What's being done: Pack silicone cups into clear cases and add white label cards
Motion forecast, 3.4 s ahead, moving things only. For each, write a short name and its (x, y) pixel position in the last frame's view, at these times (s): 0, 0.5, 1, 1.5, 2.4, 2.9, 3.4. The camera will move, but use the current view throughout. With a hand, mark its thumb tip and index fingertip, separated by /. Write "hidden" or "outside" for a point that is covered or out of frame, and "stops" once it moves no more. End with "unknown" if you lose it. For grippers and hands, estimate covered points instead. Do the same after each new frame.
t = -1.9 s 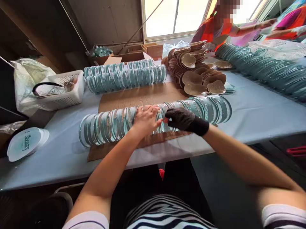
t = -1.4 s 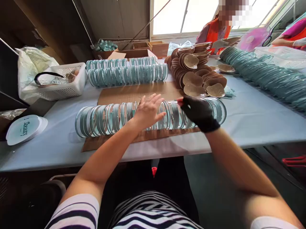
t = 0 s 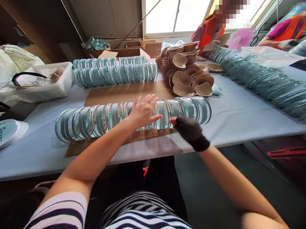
left hand: (162, 114)/(159, 98) (173, 120)/(172, 101) (172, 119)/(172, 102) (188, 115)/(186, 97) (187, 116)/(186, 100) (199, 115)/(196, 96) (199, 115)/(195, 99)
right hand: (173, 118)/(170, 117) (169, 98)/(164, 100) (178, 124)/(176, 124) (190, 94)/(187, 93) (190, 127)/(188, 128) (203, 94)/(201, 92) (191, 95)/(190, 96)

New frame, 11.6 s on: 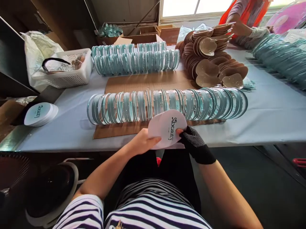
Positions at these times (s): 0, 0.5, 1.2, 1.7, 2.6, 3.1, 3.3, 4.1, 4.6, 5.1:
stack of white oval label cards: (167, 129) (169, 136) (159, 125) (269, 61) (246, 73) (264, 63) (252, 63) (222, 72) (220, 72) (218, 72)
white oval label card: hidden hidden (194, 121) (278, 125) hidden hidden hidden hidden hidden hidden
white oval label card: hidden hidden hidden hidden hidden hidden (269, 61) (244, 115) (239, 115) (222, 106)
left hand: (163, 143)/(165, 137) (164, 145)/(168, 134) (163, 131)/(156, 122) (263, 68)/(259, 60) (246, 77)/(246, 71) (263, 74)/(260, 68) (253, 78)/(248, 71) (224, 75)/(222, 69) (221, 75)/(220, 70) (222, 75)/(220, 70)
right hand: (178, 133)/(171, 129) (183, 134)/(174, 126) (198, 129)/(195, 126) (304, 134)/(296, 137) (233, 113)/(228, 116) (289, 77)/(293, 67) (273, 78)/(280, 68) (267, 118)/(260, 116) (258, 114)/(255, 113) (229, 110)/(227, 111)

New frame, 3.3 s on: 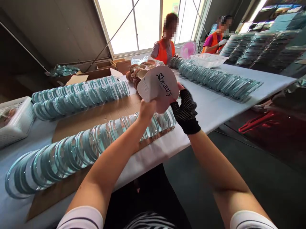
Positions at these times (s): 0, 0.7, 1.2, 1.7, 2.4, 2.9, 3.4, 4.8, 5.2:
stack of white oval label cards: (156, 88) (149, 94) (148, 94) (147, 94) (148, 95) (148, 93) (137, 95) (135, 98) (134, 96)
white oval label card: (164, 85) (173, 121) (171, 121) (162, 117) hidden hidden hidden hidden hidden
left hand: (161, 97)/(158, 92) (150, 96)/(148, 92) (149, 96)/(148, 92) (149, 96)/(147, 92) (151, 96)/(148, 92) (152, 96)/(149, 92) (140, 98)/(137, 94) (136, 98)/(133, 93) (137, 98)/(135, 94)
right hand: (170, 94)/(173, 87) (182, 120)/(182, 118) (178, 118)/(180, 116) (167, 118)/(167, 119) (157, 110)/(158, 115) unknown

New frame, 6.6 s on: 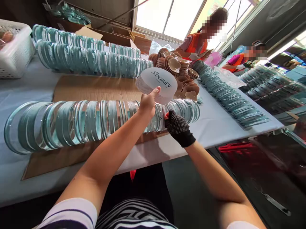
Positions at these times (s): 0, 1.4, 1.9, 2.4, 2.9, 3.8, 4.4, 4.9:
stack of white oval label cards: (157, 85) (141, 80) (141, 81) (141, 82) (141, 82) (126, 81) stops
white oval label card: hidden (171, 134) (155, 120) hidden hidden hidden hidden hidden
white oval label card: hidden hidden hidden hidden (152, 80) (139, 124) hidden hidden
left hand: (159, 87)/(154, 79) (144, 82)/(137, 73) (143, 84)/(139, 77) (145, 85)/(142, 79) (149, 94)/(146, 90) (127, 82)/(122, 74) (127, 82)/(122, 74) (128, 83)/(124, 76)
right hand: (169, 117)/(168, 117) (181, 136)/(181, 128) (159, 119)/(158, 120) (150, 126)/(146, 127) (159, 95)/(164, 79) (145, 121)/(146, 119) (134, 130)/(130, 122) (133, 112)/(131, 121)

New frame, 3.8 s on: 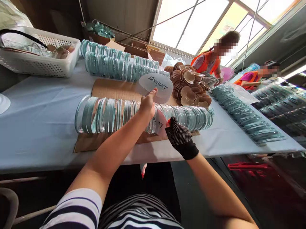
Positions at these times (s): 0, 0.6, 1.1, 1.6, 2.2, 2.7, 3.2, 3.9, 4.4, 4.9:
stack of white oval label cards: (155, 87) (155, 86) (157, 87) (160, 88) (136, 73) (135, 80) (133, 81) (137, 81) (120, 71) (120, 79)
white oval label card: hidden hidden hidden hidden (178, 118) (145, 116) (141, 119) hidden hidden hidden
white oval label card: hidden hidden hidden hidden hidden hidden hidden hidden (166, 89) (130, 120)
left hand: (156, 88)/(152, 81) (157, 88)/(153, 81) (158, 88)/(154, 83) (162, 92)/(156, 86) (140, 78)/(134, 70) (137, 81)/(133, 74) (135, 81)/(132, 76) (140, 85)/(135, 76) (125, 80)/(121, 70) (119, 78)/(117, 71)
right hand: (167, 120)/(166, 120) (159, 126)/(153, 120) (158, 112)/(157, 119) (179, 98)/(178, 91) (184, 124)/(186, 114) (146, 120)/(150, 114) (143, 121)/(144, 123) (158, 89)/(161, 80) (166, 106)/(169, 95) (133, 122)/(137, 116)

